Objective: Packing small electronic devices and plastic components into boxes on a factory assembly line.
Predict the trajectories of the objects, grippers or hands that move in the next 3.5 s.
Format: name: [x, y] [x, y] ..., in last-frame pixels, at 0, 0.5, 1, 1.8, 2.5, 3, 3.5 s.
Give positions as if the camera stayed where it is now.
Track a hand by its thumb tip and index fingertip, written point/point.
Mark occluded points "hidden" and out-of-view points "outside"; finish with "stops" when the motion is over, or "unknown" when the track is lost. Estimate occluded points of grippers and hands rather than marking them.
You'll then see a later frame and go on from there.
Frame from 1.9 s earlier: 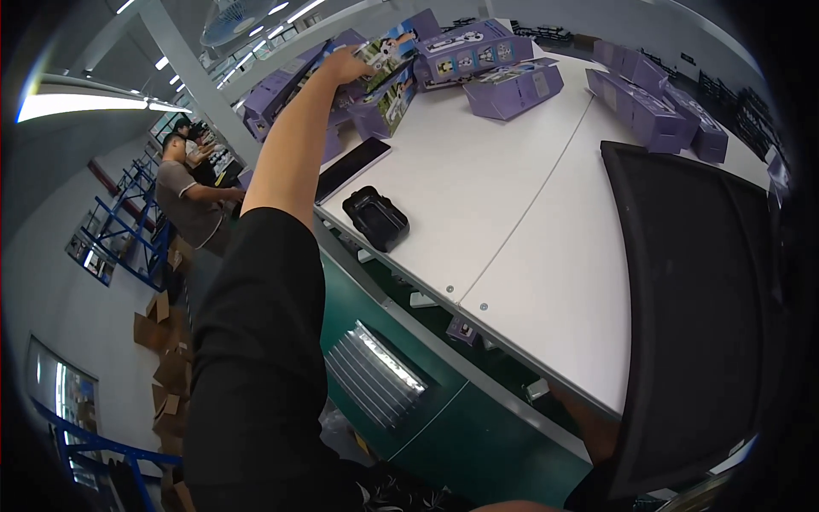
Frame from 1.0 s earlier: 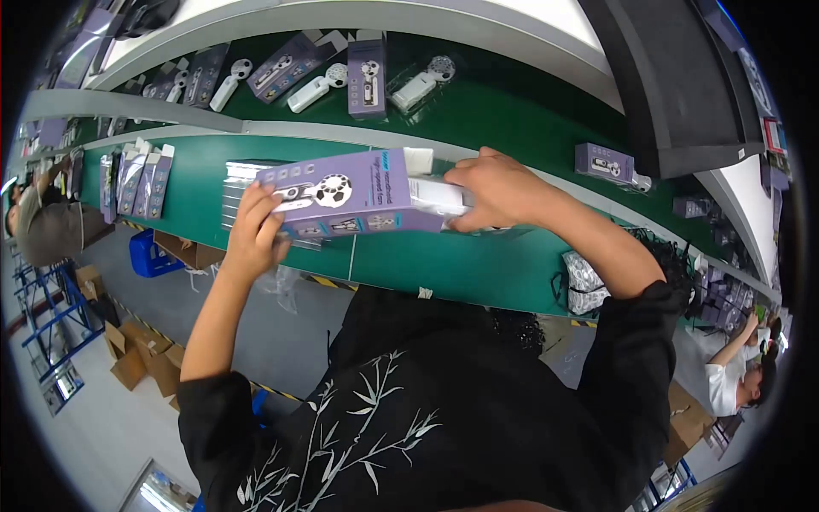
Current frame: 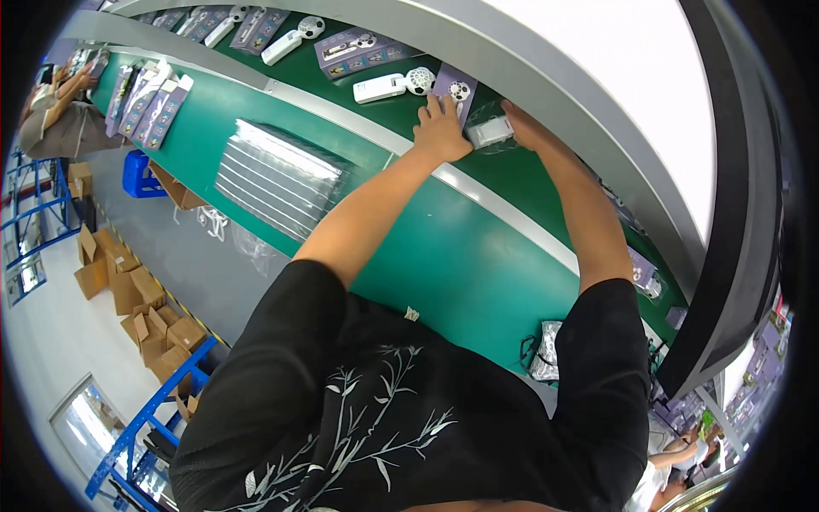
white handheld fan in clear tray: [618, 250] [657, 247] stops
purple fan box: [454, 92] [463, 107] [404, 205] [528, 224] [607, 246] stops
white handheld fan in clear tray: [493, 131] [544, 113] [524, 88] [568, 246] [634, 262] stops
purple fan box: [365, 51] [365, 51] [365, 51] [365, 51] [365, 51] [421, 81] [257, 150]
clear plastic tray: hidden hidden hidden hidden hidden [329, 206] [478, 187]
left hand: [466, 139]/[445, 96] [450, 151]/[418, 109] [389, 240]/[368, 203] [486, 229]/[512, 192] [394, 116]/[393, 84] [419, 110]/[418, 62] [257, 205]/[234, 169]
right hand: [512, 124]/[512, 106] [576, 137]/[584, 120] [551, 85]/[542, 63] [566, 258]/[572, 241] [509, 156]/[507, 142] [317, 215]/[317, 223] [483, 172]/[479, 191]

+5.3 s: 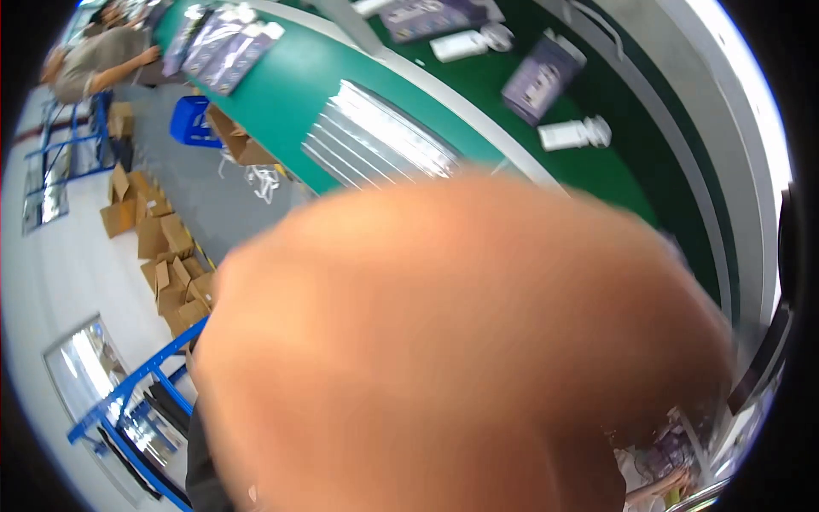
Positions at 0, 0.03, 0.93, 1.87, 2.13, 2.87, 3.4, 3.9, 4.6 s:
purple fan box: [543, 77] [543, 77] [543, 77] [576, 88] [592, 158] [630, 256] [656, 303] stops
white handheld fan: [573, 133] [573, 133] [573, 133] [582, 179] [674, 243] hidden hidden [678, 332] hidden
clear plastic tray: hidden hidden [534, 233] [584, 193] [663, 238] hidden hidden hidden hidden
purple fan box: [435, 13] [435, 13] [435, 13] [435, 13] [435, 13] [435, 13] [435, 13] [435, 13] [578, 106]
white handheld fan: [470, 44] [470, 44] [470, 44] [470, 44] [470, 44] [470, 44] [470, 44] [470, 44] [607, 172]
clear plastic tray: hidden hidden hidden hidden hidden hidden [454, 230] [560, 231] [595, 189]
stack of clear plastic trays: [377, 141] [377, 141] [417, 176] [409, 161] [409, 161] [420, 168] [432, 183] [430, 190] [418, 182]
left hand: [482, 200]/[513, 167] [451, 161]/[476, 130] [443, 175]/[430, 135] [575, 141]/[571, 104] [549, 169]/[577, 147] [460, 167]/[456, 131] [489, 211]/[496, 185] [501, 220]/[499, 191] [541, 145]/[550, 107]
right hand: [424, 215]/[417, 210] [429, 213]/[425, 211] [552, 218]/[549, 238] [599, 208]/[605, 192] [647, 251]/[657, 244] [592, 263]/[595, 264] [444, 243]/[442, 229] [569, 224]/[568, 240] [607, 212]/[614, 191]

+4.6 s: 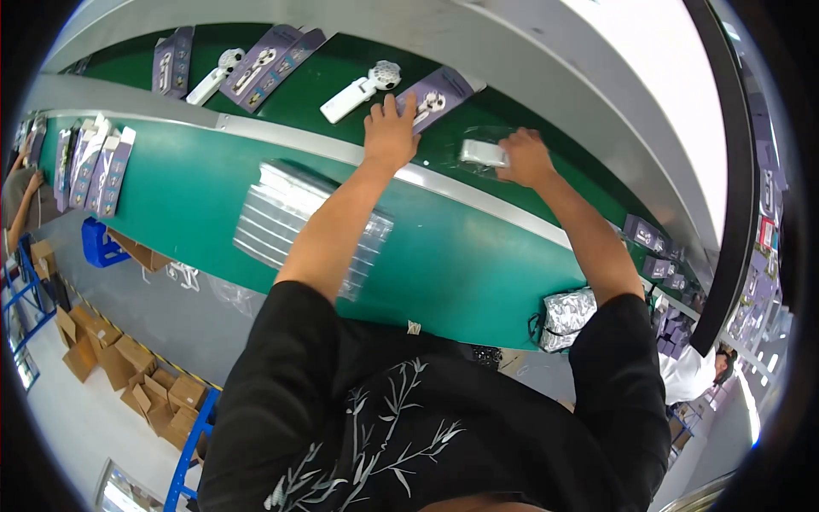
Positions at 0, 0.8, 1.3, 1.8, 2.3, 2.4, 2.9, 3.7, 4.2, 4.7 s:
purple fan box: [435, 99] [586, 180] [586, 180] [586, 180] [586, 180] [586, 180] [586, 180] hidden hidden hidden
white handheld fan: [489, 154] [618, 193] [618, 193] [618, 193] [618, 193] [618, 193] [618, 193] hidden hidden hidden
purple fan box: [269, 67] [269, 67] [269, 67] [319, 67] [458, 161] [472, 179] [564, 228] hidden hidden hidden
white handheld fan: [360, 92] [360, 92] [360, 92] [413, 119] [496, 168] [520, 197] [597, 240] hidden hidden hidden
clear plastic tray: hidden hidden [391, 252] [430, 118] hidden hidden hidden hidden hidden hidden
purple fan box: [171, 61] [171, 61] [171, 61] [171, 61] [171, 61] [171, 61] [171, 61] [171, 61] [274, 73] [508, 143]
white handheld fan: [215, 77] [215, 77] [215, 77] [215, 77] [215, 77] [215, 77] [215, 77] [215, 77] [311, 78] [562, 174]
clear plastic tray: hidden hidden hidden hidden hidden hidden hidden [366, 92] [404, 81] [557, 164]
stack of clear plastic trays: [311, 230] [317, 228] [279, 224] [280, 223] [280, 223] [280, 223] [284, 221] [269, 209] [284, 214] [284, 214]
left hand: [415, 139]/[410, 98] [400, 228]/[398, 204] [359, 198]/[357, 185] [338, 104]/[322, 76] [409, 171]/[439, 139] [414, 184]/[439, 150] [351, 197]/[348, 176] [346, 187]/[344, 170] [315, 116]/[300, 72] [381, 158]/[384, 111]
right hand: [507, 171]/[506, 147] [413, 243]/[405, 242] [402, 217]/[402, 230] [434, 115]/[428, 103] [496, 182]/[495, 163] [512, 203]/[513, 185] [369, 235]/[362, 231] [352, 70]/[354, 81] [426, 90]/[427, 78] [562, 176]/[564, 164]

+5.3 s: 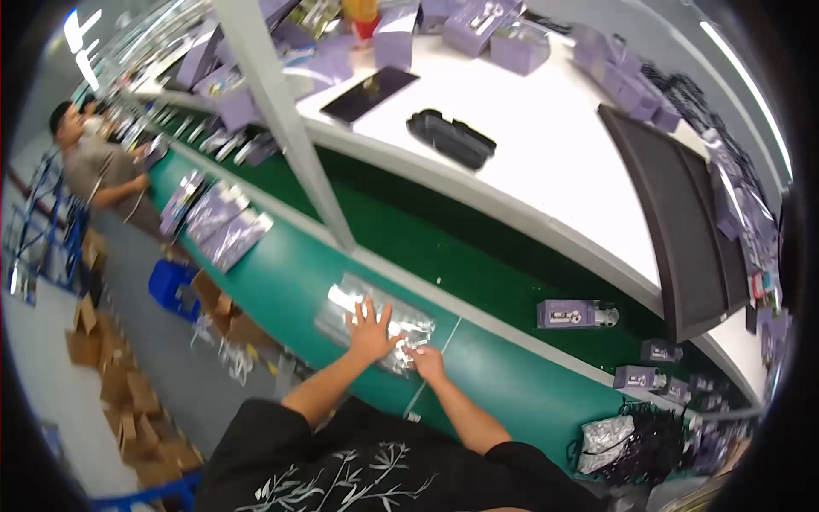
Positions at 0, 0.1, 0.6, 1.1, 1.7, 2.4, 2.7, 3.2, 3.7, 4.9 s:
clear plastic tray: [409, 348] [406, 340] [538, 384] stops
stack of clear plastic trays: [371, 326] [365, 314] [359, 297] [359, 297] [359, 297] [359, 297] [373, 301] [452, 349] [472, 357] [472, 357]
bunch of purple fan boxes: [442, 28] [442, 28] [442, 28] [476, 22] [487, 50] [263, 251] [289, 255] [294, 269] [306, 285] hidden
purple fan box with photo side: [518, 46] [518, 46] [518, 46] [521, 49] [619, 140] [300, 263] [315, 273] [315, 273] [372, 278] hidden
left hand: [406, 335]/[391, 299] [397, 333]/[381, 298] [402, 17]/[401, 11] [467, 7]/[443, 16] [480, 40]/outside [246, 279]/[244, 259] [293, 274]/[283, 252] [308, 281]/[293, 258] [300, 291]/[272, 272] [605, 21]/[580, 34]
right hand: [409, 340]/[407, 351] [403, 340]/[406, 355] [485, 235]/[478, 240] [513, 18]/[535, 31] [629, 90]/[636, 76] [284, 291]/[313, 259] [345, 329]/[351, 290] [482, 338]/[517, 323] [371, 308]/[398, 277] [665, 51]/[671, 74]

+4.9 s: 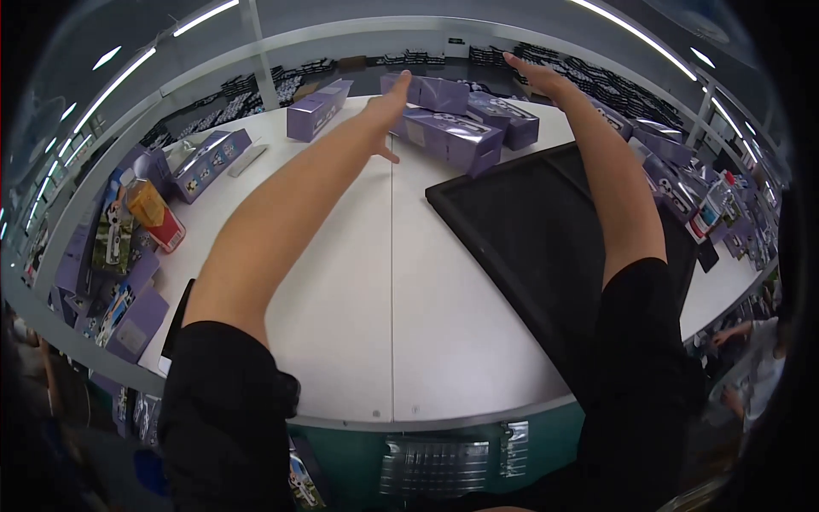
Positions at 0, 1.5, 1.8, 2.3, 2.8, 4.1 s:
bunch of purple fan boxes: hidden hidden [244, 479] [244, 479] [244, 479] [233, 461]
bunch of purple fan boxes: [458, 122] outside [294, 476] [316, 460] [311, 474] [303, 461]
left hand: [412, 70]/[393, 98] outside/[236, 446] [262, 500]/[240, 466] [280, 471]/[271, 449] [293, 510]/[286, 494] [251, 478]/[246, 466]
right hand: [500, 59]/[517, 77] outside/[465, 487] [331, 496]/[348, 459] [330, 463]/[364, 434] [314, 486]/[341, 454] [332, 486]/[347, 459]

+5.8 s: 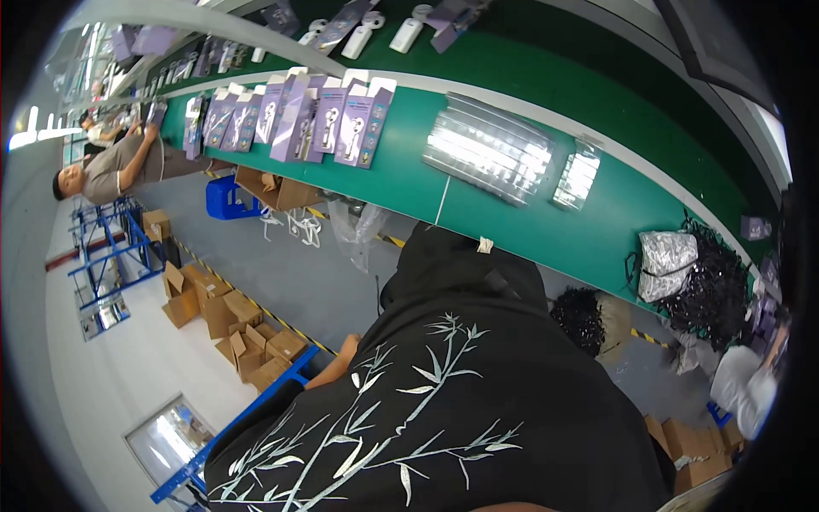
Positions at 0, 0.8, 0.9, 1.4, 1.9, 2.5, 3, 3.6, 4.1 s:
clear plastic tray: [578, 175] [578, 175] [578, 175] [578, 175] [578, 175] [589, 162] [588, 96] [534, 56] [578, 66]
white handheld fan: [409, 28] [409, 28] [409, 28] [409, 28] [409, 28] [409, 28] [409, 28] [536, 57] [572, 88]
purple fan box: [457, 19] [457, 19] [457, 19] [457, 19] [457, 19] [545, 30] [464, 74] [417, 204] [422, 203]
left hand: [375, 335]/[378, 332] [385, 233]/[384, 242] [388, 232]/[387, 238] [381, 243]/[377, 238] [401, 255]/[400, 252] [546, 67]/[535, 42] [452, 78]/[432, 50] [393, 200]/[407, 156] [400, 245]/[396, 204]
right hand: [567, 341]/[557, 336] [519, 231]/[525, 237] [513, 234]/[521, 237] [480, 268]/[477, 245] [513, 238]/[515, 225] [606, 167]/[600, 185] [603, 82]/[608, 100] [545, 55]/[533, 46] [570, 86]/[573, 88]

